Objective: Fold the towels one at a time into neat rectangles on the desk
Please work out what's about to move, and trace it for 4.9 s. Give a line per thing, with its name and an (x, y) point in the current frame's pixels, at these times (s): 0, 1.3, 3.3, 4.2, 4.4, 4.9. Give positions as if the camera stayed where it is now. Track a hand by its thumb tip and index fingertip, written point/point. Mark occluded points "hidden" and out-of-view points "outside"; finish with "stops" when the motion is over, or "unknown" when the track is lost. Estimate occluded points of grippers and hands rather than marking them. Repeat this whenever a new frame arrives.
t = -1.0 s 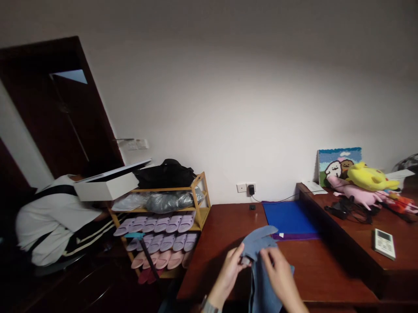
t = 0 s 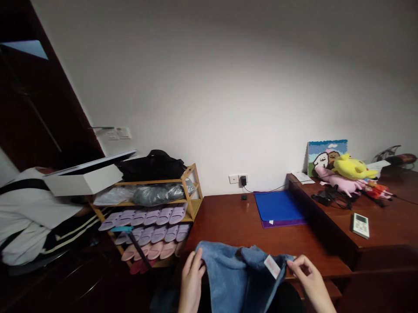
grey-blue towel: (240, 276) (262, 301) (268, 279) (242, 240) (242, 242) (242, 247)
left hand: (203, 249)/(204, 249) (244, 293)/(254, 296) (193, 274)/(189, 275) (187, 267)/(195, 263) (187, 273)/(197, 263) (185, 285)/(191, 278)
right hand: (289, 261)/(296, 274) (272, 282)/(268, 282) (342, 245)/(340, 244) (299, 249)/(298, 251) (303, 256)/(300, 256) (307, 262)/(304, 258)

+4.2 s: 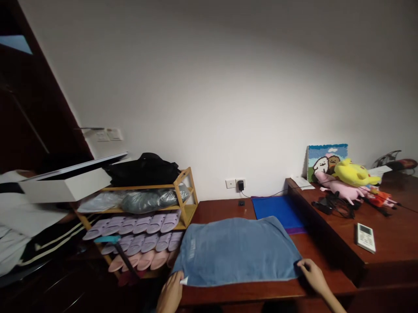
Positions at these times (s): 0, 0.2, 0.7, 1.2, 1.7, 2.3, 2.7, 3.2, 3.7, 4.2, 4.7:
grey-blue towel: (238, 252) (238, 254) (238, 260) (241, 256) (243, 259) stops
left hand: (177, 283)/(187, 278) (177, 291)/(189, 278) (173, 305)/(182, 296) (187, 251)/(189, 247) (193, 244)/(194, 238) (199, 242)/(199, 233) stops
right hand: (300, 263)/(299, 265) (304, 270)/(301, 270) (309, 277)/(305, 272) (281, 222)/(282, 226) (284, 223)/(286, 223) (235, 234)/(234, 229) (240, 238)/(242, 229) (276, 233)/(279, 225) (273, 234)/(274, 225) (234, 241)/(236, 231) (288, 236)/(291, 228)

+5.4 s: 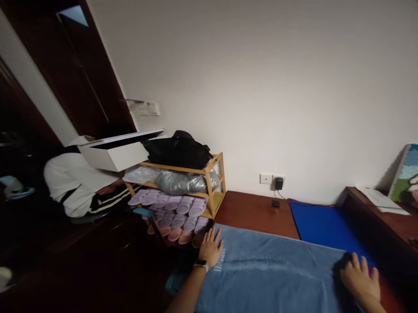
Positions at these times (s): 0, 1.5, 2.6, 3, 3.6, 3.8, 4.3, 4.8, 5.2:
left hand: (221, 241)/(220, 229) (224, 239)/(221, 228) (227, 258)/(228, 246) (221, 271)/(225, 255) (224, 233)/(225, 227) (228, 230)/(228, 222) stops
right hand: (339, 269)/(342, 258) (274, 253)/(275, 240) (313, 308)/(307, 283) outside/(367, 309) (343, 252)/(345, 253) (348, 247)/(346, 252) (349, 249)/(355, 253) (281, 245)/(280, 232) (343, 255)/(343, 243)

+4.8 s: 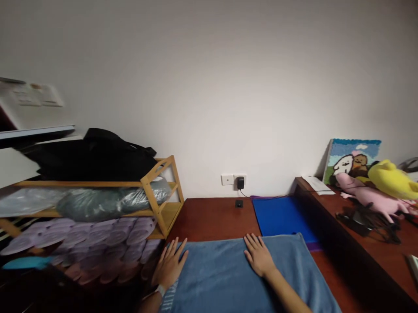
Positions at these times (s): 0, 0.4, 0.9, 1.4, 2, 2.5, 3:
grey-blue towel: (244, 278) (241, 278) (244, 280) (242, 279) (247, 284) (244, 288) (241, 279)
right hand: (244, 251)/(243, 236) (297, 242)/(297, 231) (297, 244)/(297, 234) (230, 259)/(229, 242) (297, 247)/(297, 235) (249, 282)/(247, 260) (316, 276)/(314, 260)

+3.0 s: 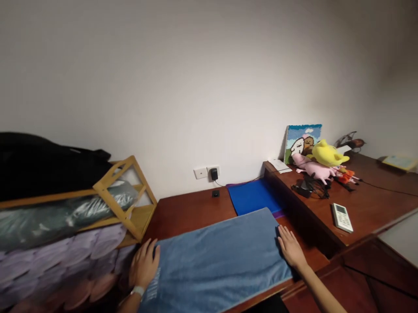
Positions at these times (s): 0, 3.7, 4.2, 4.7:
grey-blue towel: (219, 259) (173, 296) (153, 294) outside
right hand: (278, 239)/(278, 228) (141, 265)/(132, 270) (138, 257)/(138, 258) (232, 238)/(224, 232)

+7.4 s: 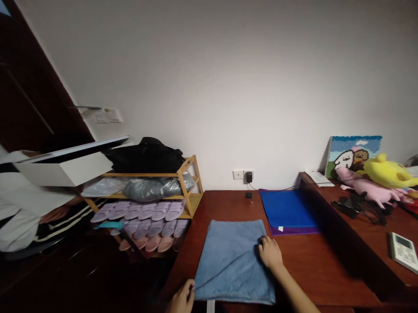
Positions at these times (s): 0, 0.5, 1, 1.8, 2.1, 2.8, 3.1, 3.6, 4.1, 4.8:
left hand: (192, 289)/(198, 289) (200, 275)/(203, 275) (243, 236)/(243, 226) (224, 224)/(221, 218) (247, 231)/(246, 221) (217, 225)/(212, 217) (244, 246)/(244, 235) (214, 256)/(212, 243) (246, 273)/(247, 256) (209, 286)/(205, 265)
right hand: (262, 244)/(261, 237) (256, 232)/(259, 223) (256, 232)/(260, 223) (257, 232)/(261, 223) (257, 232)/(261, 223) (255, 229)/(259, 219) (258, 248)/(260, 236) (258, 258)/(261, 244) (259, 275)/(263, 258) (259, 275)/(263, 257)

